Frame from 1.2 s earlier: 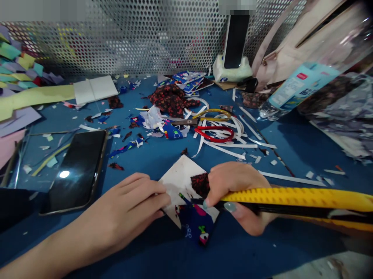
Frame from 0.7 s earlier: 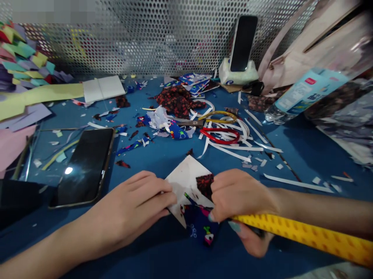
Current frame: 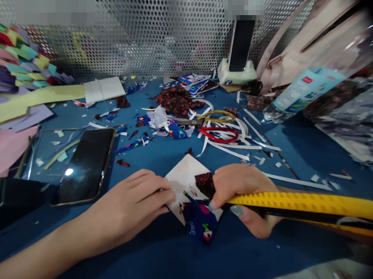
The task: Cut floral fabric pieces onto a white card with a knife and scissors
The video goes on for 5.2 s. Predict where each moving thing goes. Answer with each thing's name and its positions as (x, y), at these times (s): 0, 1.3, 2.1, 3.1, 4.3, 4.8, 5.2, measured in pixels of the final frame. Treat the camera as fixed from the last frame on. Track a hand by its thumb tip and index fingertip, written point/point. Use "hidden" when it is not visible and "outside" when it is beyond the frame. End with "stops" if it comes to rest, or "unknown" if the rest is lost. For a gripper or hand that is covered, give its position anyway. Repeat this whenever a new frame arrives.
white card with floral fabric pieces: (192, 195) (185, 210) (206, 194) (187, 149) (177, 152) (180, 145) (180, 147)
yellow utility knife: (300, 209) (253, 168) (272, 155) (268, 154) (254, 166) (269, 157) (273, 160)
left hand: (163, 204)/(175, 202) (143, 212)/(159, 211) (146, 191)/(171, 195) (137, 161)/(150, 140) (135, 161)/(143, 146) stops
right hand: (231, 209)/(218, 215) (209, 166)/(211, 144) (221, 151)/(221, 140) (224, 146)/(227, 130) (212, 159)/(214, 141) (221, 143)/(220, 136) (223, 146)/(221, 138)

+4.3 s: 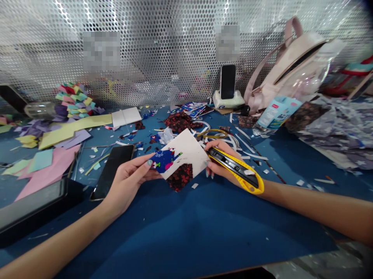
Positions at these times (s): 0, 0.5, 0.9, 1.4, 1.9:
yellow utility knife: (236, 167) (244, 160) (246, 162) (245, 161) (252, 161)
left hand: (155, 163)/(158, 155) (154, 165)/(157, 156) (154, 165)/(157, 156) (155, 165)/(159, 155) (158, 174)/(165, 161)
right hand: (207, 164)/(207, 151) (211, 152)/(212, 148) (212, 154)/(212, 149) (213, 154)/(214, 146) (215, 152)/(215, 152)

